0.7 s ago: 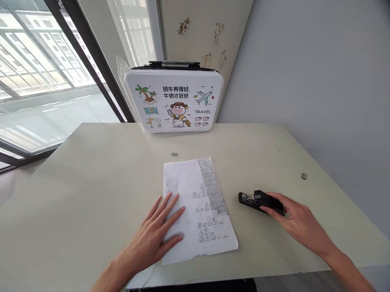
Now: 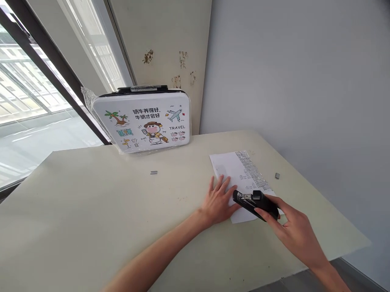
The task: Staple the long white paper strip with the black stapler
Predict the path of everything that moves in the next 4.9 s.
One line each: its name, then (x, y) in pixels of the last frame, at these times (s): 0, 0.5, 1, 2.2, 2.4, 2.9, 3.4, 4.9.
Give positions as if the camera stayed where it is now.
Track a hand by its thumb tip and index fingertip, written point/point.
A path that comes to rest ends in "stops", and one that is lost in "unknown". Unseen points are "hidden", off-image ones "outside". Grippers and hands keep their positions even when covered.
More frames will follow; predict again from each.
black stapler: (256, 204) (196, 195) (178, 193) (178, 193) (173, 199) (171, 201) (179, 190) (166, 166)
small strip of staples: hidden hidden hidden (149, 192) (148, 193) (146, 195) (140, 194) (161, 200)
left hand: (242, 205)/(238, 187) (159, 187)/(165, 188) (152, 189)/(157, 190) (138, 182)/(147, 181) (146, 186)/(157, 184) (150, 188)/(158, 186) (155, 195)/(155, 180) (154, 190)/(173, 189)
right hand: (260, 208)/(260, 201) (197, 198)/(193, 189) (187, 185)/(181, 185) (187, 196)/(181, 190) (187, 202)/(172, 201) (183, 206)/(168, 211) (194, 195)/(181, 191) (169, 201)/(166, 195)

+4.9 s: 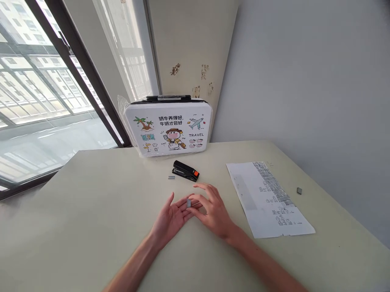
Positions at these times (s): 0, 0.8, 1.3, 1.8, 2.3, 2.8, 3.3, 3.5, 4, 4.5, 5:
white paper with rows of staples: (266, 197) (266, 197) (266, 197) (266, 197) (266, 197) (266, 197) (266, 197) (265, 197) (250, 215) (209, 236) (170, 233)
small strip of staples: (189, 204) (305, 199) stops
left hand: (178, 193)/(196, 194) (180, 192)/(189, 193) (185, 197)/(183, 204) (186, 199)/(185, 203) (186, 199)/(186, 204) (186, 199)/(186, 204) (186, 198)/(186, 204) (186, 198)/(186, 204) (186, 199)/(188, 205) (196, 207)/(200, 214) (199, 222)/(200, 196)
right hand: (192, 205)/(189, 199) (299, 200)/(301, 195) (226, 237)/(222, 243) (227, 238)/(224, 243) (227, 236)/(223, 242) (236, 233)/(231, 237) (274, 200)/(270, 187) (269, 201)/(266, 185) (255, 220)/(256, 198) (216, 252)/(218, 222) (197, 183)/(198, 169)

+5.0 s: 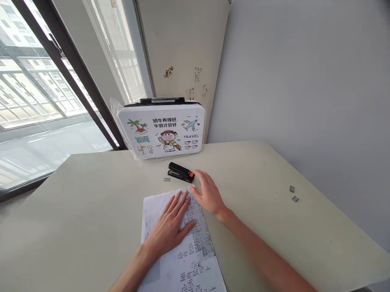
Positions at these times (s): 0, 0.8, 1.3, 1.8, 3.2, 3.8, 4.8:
black stapler: (181, 173) (218, 197) (221, 204) (222, 204) (228, 204) stops
small strip of staples: (167, 179) (167, 179) (167, 179) (167, 179) (202, 201) (202, 206) (208, 208)
left hand: (195, 224)/(195, 198) (181, 220)/(182, 192) (180, 216)/(184, 192) (209, 209)/(208, 206) (202, 202)/(204, 201) (203, 207)/(205, 205) (207, 212)/(206, 208)
right hand: (192, 185)/(193, 170) (224, 199)/(221, 193) (237, 197)/(228, 195) (231, 204)/(226, 198) (234, 206)/(231, 200) stops

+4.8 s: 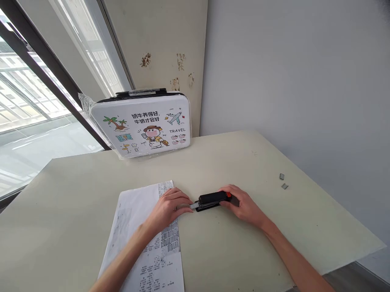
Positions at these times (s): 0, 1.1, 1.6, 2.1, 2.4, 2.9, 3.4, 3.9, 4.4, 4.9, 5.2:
white paper with rows of staples: (144, 238) (144, 238) (140, 249) (146, 266) (166, 245) (174, 238) (174, 238) (174, 238) (174, 238) (167, 242) (188, 234)
black stapler: (214, 200) (216, 199) (216, 209) (221, 231) (225, 231) (211, 238) (204, 241) (233, 228) (207, 238) (238, 223) (261, 219)
left hand: (193, 210)/(193, 206) (204, 207)/(198, 195) outside/(160, 256) outside outside/(194, 278) (173, 286)/(207, 270) (176, 287)/(205, 270) (176, 287)/(205, 270) outside/(200, 269) (146, 291)/(149, 253) (169, 269)/(174, 235)
right hand: (222, 201)/(218, 196) (221, 201)/(218, 196) (222, 210)/(218, 204) (227, 234)/(221, 226) (227, 235)/(222, 226) (202, 215)/(197, 208) (191, 223)/(189, 210) (193, 222)/(187, 208) (200, 220)/(192, 208) (241, 230)/(238, 219) (264, 225)/(264, 215)

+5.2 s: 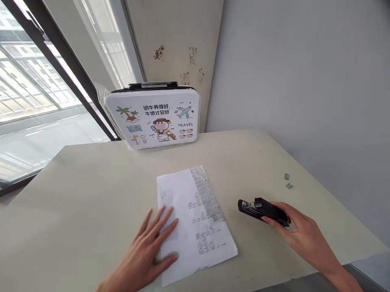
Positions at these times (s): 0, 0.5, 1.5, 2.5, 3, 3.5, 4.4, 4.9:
white paper with rows of staples: (192, 221) (259, 181) (260, 189) stops
black stapler: (263, 212) (249, 189) (180, 174) (181, 179) (181, 179) (170, 191) (179, 175) (168, 163)
small strip of staples: hidden hidden hidden hidden (156, 181) (155, 184) (154, 191) (155, 189)
left hand: (173, 251)/(179, 221) (255, 209)/(254, 190) (150, 175)/(148, 188) (149, 175)/(152, 184) (138, 174)/(147, 172) (146, 181)/(155, 174) (166, 187)/(166, 175) (151, 180)/(165, 175)
right hand: (267, 217)/(267, 208) (255, 193)/(255, 187) (179, 175)/(181, 170) (193, 169)/(187, 171) (185, 181)/(185, 174) (178, 196)/(167, 198) (179, 178)/(181, 171) (168, 169)/(168, 159)

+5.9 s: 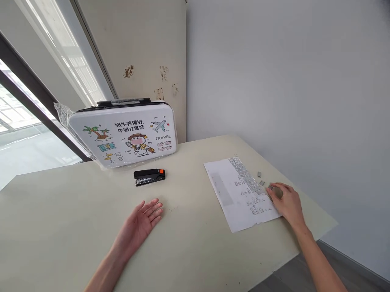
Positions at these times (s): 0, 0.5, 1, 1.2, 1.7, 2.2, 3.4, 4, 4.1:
white paper with rows of staples: (239, 191) (239, 191) (239, 191) (239, 191) (239, 191) (239, 191) (235, 197) (158, 245) (159, 246)
left hand: (148, 203)/(156, 199) (146, 212)/(142, 223) (140, 216)/(136, 225) (140, 218)/(135, 223) (137, 218)/(129, 224) (139, 217)/(132, 222) (138, 217)/(134, 225) (155, 234)/(154, 210) (155, 234)/(155, 210)
right hand: (269, 187)/(272, 185) (199, 251)/(192, 248) (200, 246)/(193, 247) (200, 245)/(193, 246) (200, 245)/(192, 245) (200, 243)/(192, 244) (234, 206)/(229, 187) (196, 241)/(195, 214) (230, 213)/(235, 192)

